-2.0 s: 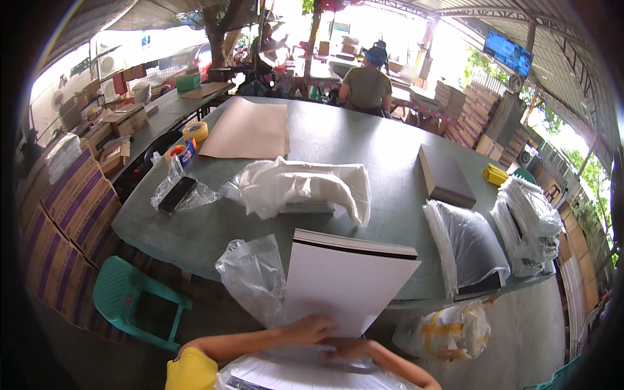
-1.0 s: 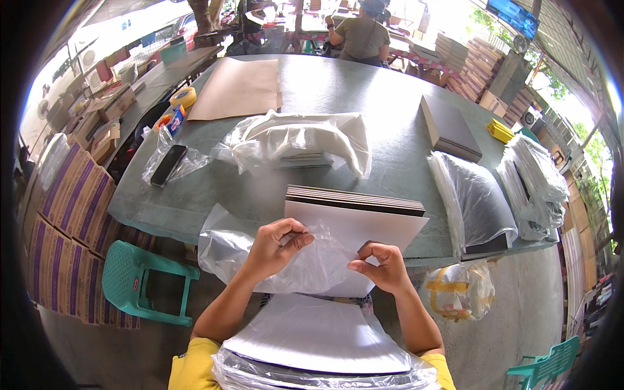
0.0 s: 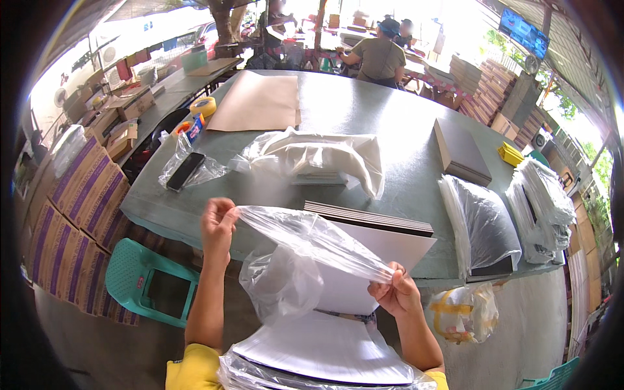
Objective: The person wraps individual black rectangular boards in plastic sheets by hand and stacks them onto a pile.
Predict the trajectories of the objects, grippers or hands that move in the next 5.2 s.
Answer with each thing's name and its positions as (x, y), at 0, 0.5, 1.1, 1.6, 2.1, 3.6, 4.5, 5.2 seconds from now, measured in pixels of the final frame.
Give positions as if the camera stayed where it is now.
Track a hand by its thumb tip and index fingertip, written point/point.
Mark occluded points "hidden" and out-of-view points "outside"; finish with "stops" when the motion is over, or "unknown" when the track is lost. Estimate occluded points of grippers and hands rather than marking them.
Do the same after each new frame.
clear plastic sheet: (297, 255) (298, 330) (311, 334) (341, 314) (324, 306) (352, 309) (323, 334) (328, 334)
black board with white face: (359, 261) (359, 261) (359, 261) (359, 261) (346, 271) (349, 307) (323, 336) (328, 336)
stack of black boards: (369, 218) (369, 218) (369, 218) (369, 218) (369, 218) (369, 218) (369, 218) (354, 258)
left hand: (235, 211)/(236, 212) (357, 300)/(352, 295) (342, 293)/(347, 287) (299, 318)/(302, 314) (280, 298)/(280, 295) (278, 283)/(289, 280) (284, 299)/(287, 295) (288, 301)/(291, 286)
right hand: (396, 274)/(392, 281) (374, 303)/(374, 285) (421, 270)/(401, 285) (387, 312)/(389, 295) (383, 321)/(385, 318) (409, 302)/(401, 294) (372, 306)/(374, 305) (376, 314)/(373, 309)

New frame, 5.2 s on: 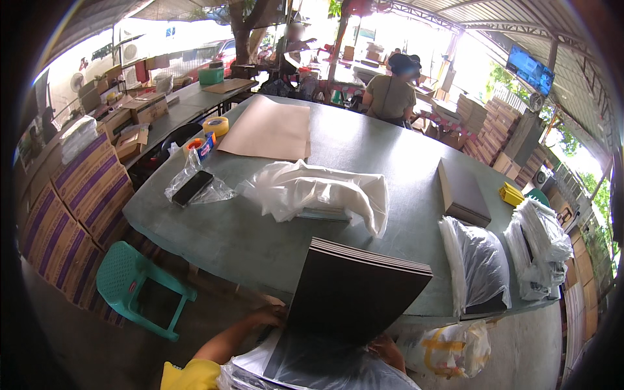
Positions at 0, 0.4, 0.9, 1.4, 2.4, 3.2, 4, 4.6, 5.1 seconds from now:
clear plastic sheet: (322, 363) (332, 372) stops
black board with white face: (322, 365) (332, 374) stops
clear plastic sheet: hidden hidden hidden hidden hidden (312, 182) (306, 186) (296, 315) (319, 314)
left hand: (282, 328)/(286, 314) (300, 335)/(301, 306) (295, 344)/(296, 320) (276, 330)/(282, 324) (291, 227)/(293, 228) (333, 184)/(331, 183) (331, 181)/(326, 176) (300, 350)/(302, 347) (290, 275)/(293, 288)
right hand: (368, 347)/(366, 343) (350, 344)/(357, 337) (349, 351)/(355, 346) (399, 360)/(375, 359) outside outside/(390, 388) outside/(382, 382) (344, 376)/(340, 353) (398, 321)/(376, 317)

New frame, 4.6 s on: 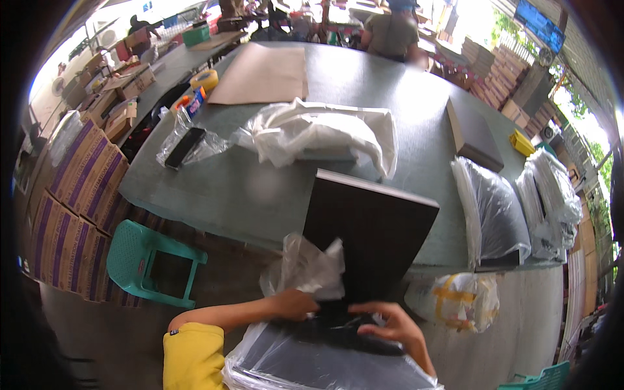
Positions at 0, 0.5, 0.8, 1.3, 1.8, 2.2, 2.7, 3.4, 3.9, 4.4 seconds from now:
clear plastic sheet: (305, 268) (327, 269) (336, 294) (349, 257) (336, 258) (342, 270) (313, 239) (322, 241) (339, 251) (325, 270)
left hand: (312, 307)/(313, 303) (293, 227)/(298, 241) (326, 278)/(325, 275) (292, 234)/(291, 247) (283, 229)/(278, 237) (312, 230)/(315, 218) (353, 267)/(344, 270) (222, 213)/(225, 214) (341, 305)/(339, 292) (242, 218)/(240, 226)
right hand: (358, 336)/(352, 310) (413, 274)/(389, 268) (349, 303)/(358, 259) (427, 261)/(401, 270) (395, 281)/(388, 278) (387, 263)/(379, 267) (369, 249)/(363, 255) (400, 234)/(391, 236) (385, 231)/(379, 234) (417, 243)/(401, 245)

